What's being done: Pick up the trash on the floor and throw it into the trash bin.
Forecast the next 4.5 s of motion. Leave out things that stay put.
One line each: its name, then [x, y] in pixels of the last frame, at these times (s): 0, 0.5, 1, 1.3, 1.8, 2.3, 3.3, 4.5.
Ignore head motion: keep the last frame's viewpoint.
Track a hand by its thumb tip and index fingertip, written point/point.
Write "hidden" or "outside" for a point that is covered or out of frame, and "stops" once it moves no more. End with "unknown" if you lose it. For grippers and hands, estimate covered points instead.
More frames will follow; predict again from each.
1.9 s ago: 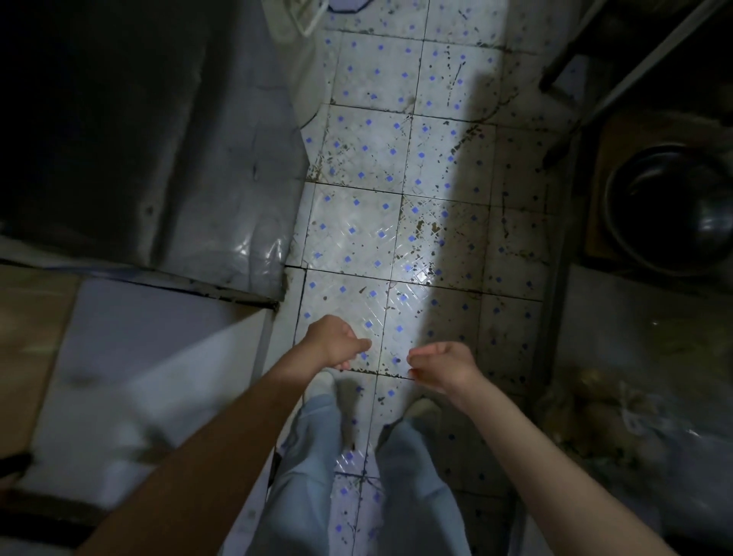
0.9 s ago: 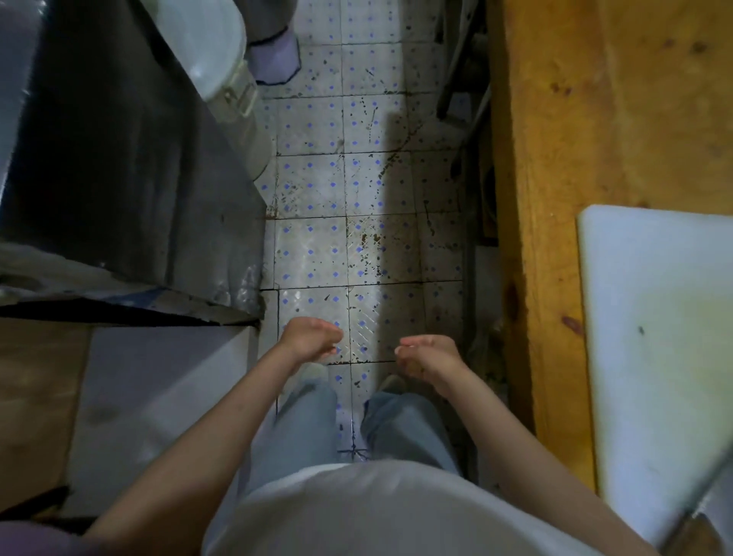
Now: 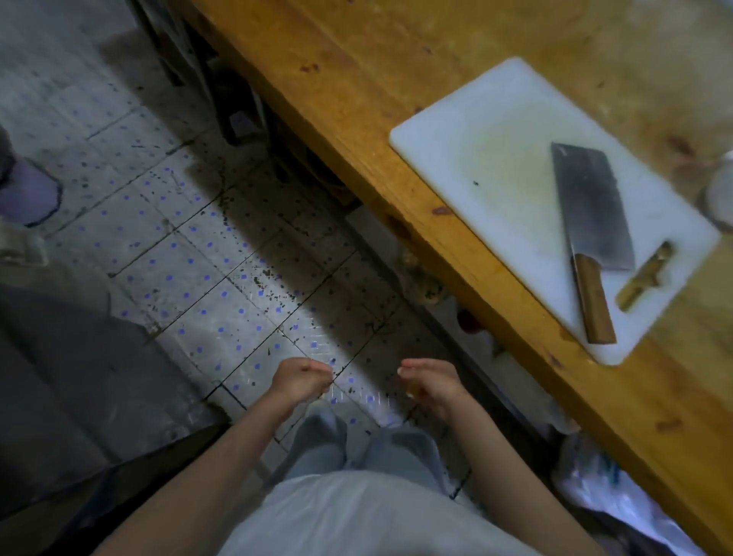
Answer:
pale vegetable scraps: [412, 387] [483, 444] [509, 495] [495, 516] outside outside outside outside
small food bits: hidden [409, 395] [483, 426] [503, 448] [562, 548] outside outside outside
left hand: [331, 379]/[333, 378] [423, 404]/[425, 401] [491, 444]/[496, 441] [506, 467]/[514, 465] outside outside outside outside
right hand: [397, 372]/[399, 364] [490, 439]/[490, 426] [533, 500]/[540, 483] [519, 526]/[532, 514] outside outside outside outside

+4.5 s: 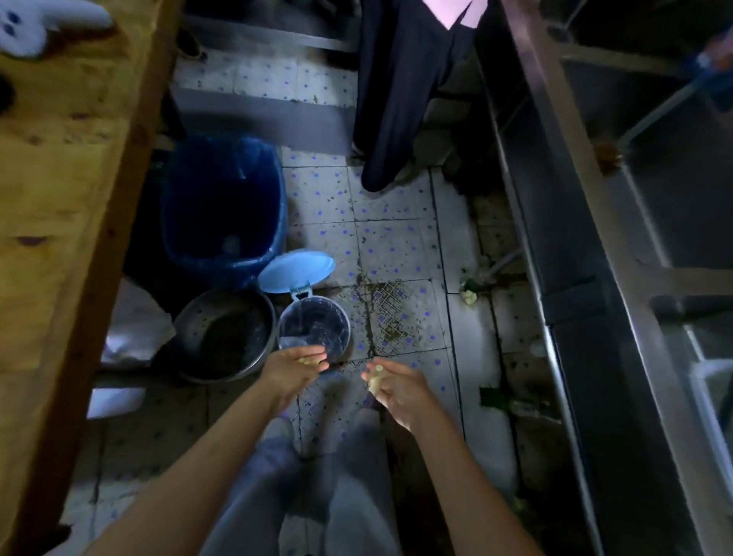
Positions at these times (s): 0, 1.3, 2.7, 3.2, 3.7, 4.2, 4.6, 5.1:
pale vegetable scraps: [377, 379] [341, 349] [318, 332] stops
small food bits: [308, 360] [297, 335] hidden hidden hidden hidden hidden hidden
tiny pale green scrap: hidden hidden hidden hidden hidden [350, 401] [352, 397] [362, 392]
left hand: [319, 375]/[321, 358] [305, 346]/[304, 333] [309, 343]/[308, 330] [321, 375]/[326, 360] [333, 402]/[338, 398] [349, 385]/[351, 385] [335, 380]/[337, 384] [335, 390]/[339, 389]
right hand: [376, 390]/[367, 365] [337, 339]/[332, 327] [340, 351]/[340, 345] [355, 382]/[355, 371] [361, 412]/[363, 402] [360, 407]/[361, 397] [349, 399]/[353, 394] [349, 402]/[352, 401]

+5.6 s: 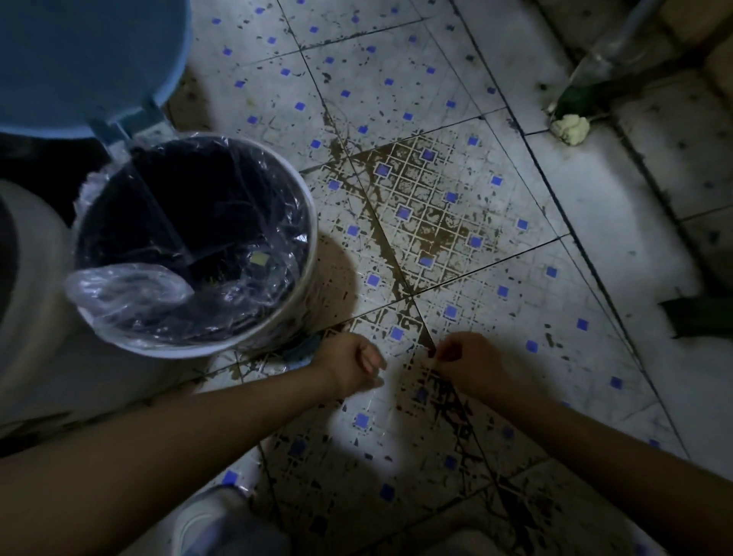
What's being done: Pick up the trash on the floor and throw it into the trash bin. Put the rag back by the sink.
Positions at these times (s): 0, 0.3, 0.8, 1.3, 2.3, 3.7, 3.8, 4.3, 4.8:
tiny pale green scrap: [427, 362] [444, 357] hidden hidden hidden hidden hidden hidden hidden
left hand: [381, 379]/[382, 369] [382, 389]/[396, 376] [194, 383]/[174, 304] outside unknown
right hand: [432, 363]/[433, 360] [449, 362]/[451, 353] [396, 299]/[402, 274] [108, 232]/[173, 224] unknown

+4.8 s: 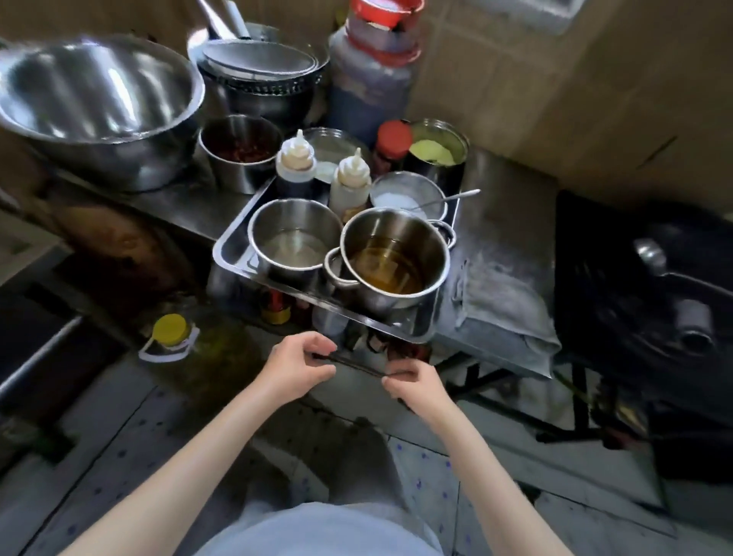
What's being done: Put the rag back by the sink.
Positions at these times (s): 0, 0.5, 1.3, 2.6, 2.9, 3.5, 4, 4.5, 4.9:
gray rag: [504, 303] [504, 303] [497, 305] [485, 342] [469, 364] [408, 397] [300, 415] [153, 416] [29, 420]
left hand: [336, 367]/[337, 348] [467, 391]/[475, 375] [496, 301]/[484, 277] [484, 348]/[479, 321] [473, 370]/[466, 344] [405, 410]/[393, 385] [289, 438]/[270, 421] [118, 453]/[91, 435] outside
right hand: [381, 381]/[388, 370] [512, 358]/[517, 350] [531, 309]/[543, 305] [514, 349]/[509, 326] [497, 370]/[485, 344] [439, 398]/[421, 371] [331, 416]/[305, 382] [175, 414]/[145, 382] [49, 401]/[17, 375]

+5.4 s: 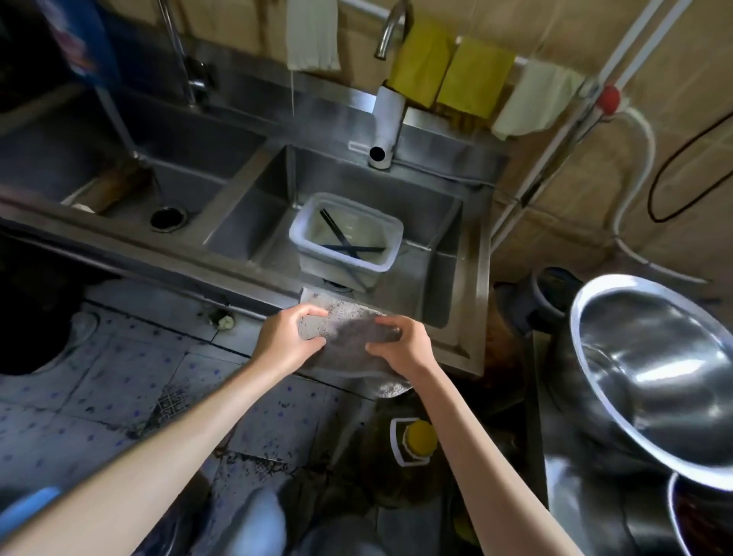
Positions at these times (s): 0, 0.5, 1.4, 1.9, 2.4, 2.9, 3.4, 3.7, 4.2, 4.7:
gray rag: [348, 342] [330, 297] [334, 305] [333, 307] [329, 306] [340, 306] stops
left hand: [324, 339]/[327, 314] [307, 296]/[314, 275] [305, 286]/[305, 256] [303, 277]/[301, 255] [303, 278]/[305, 271] [299, 267]/[299, 267] [303, 284]/[298, 260] [320, 305]/[321, 273] [319, 307]/[320, 274] [328, 299]/[333, 266]
right hand: [367, 345]/[375, 317] [351, 310]/[361, 287] [363, 315]/[373, 302] [375, 315]/[363, 305] [361, 315]/[357, 314] [378, 293]/[383, 300] [371, 319]/[385, 303] [359, 325]/[379, 295] [360, 328]/[383, 297] [361, 318]/[390, 276]

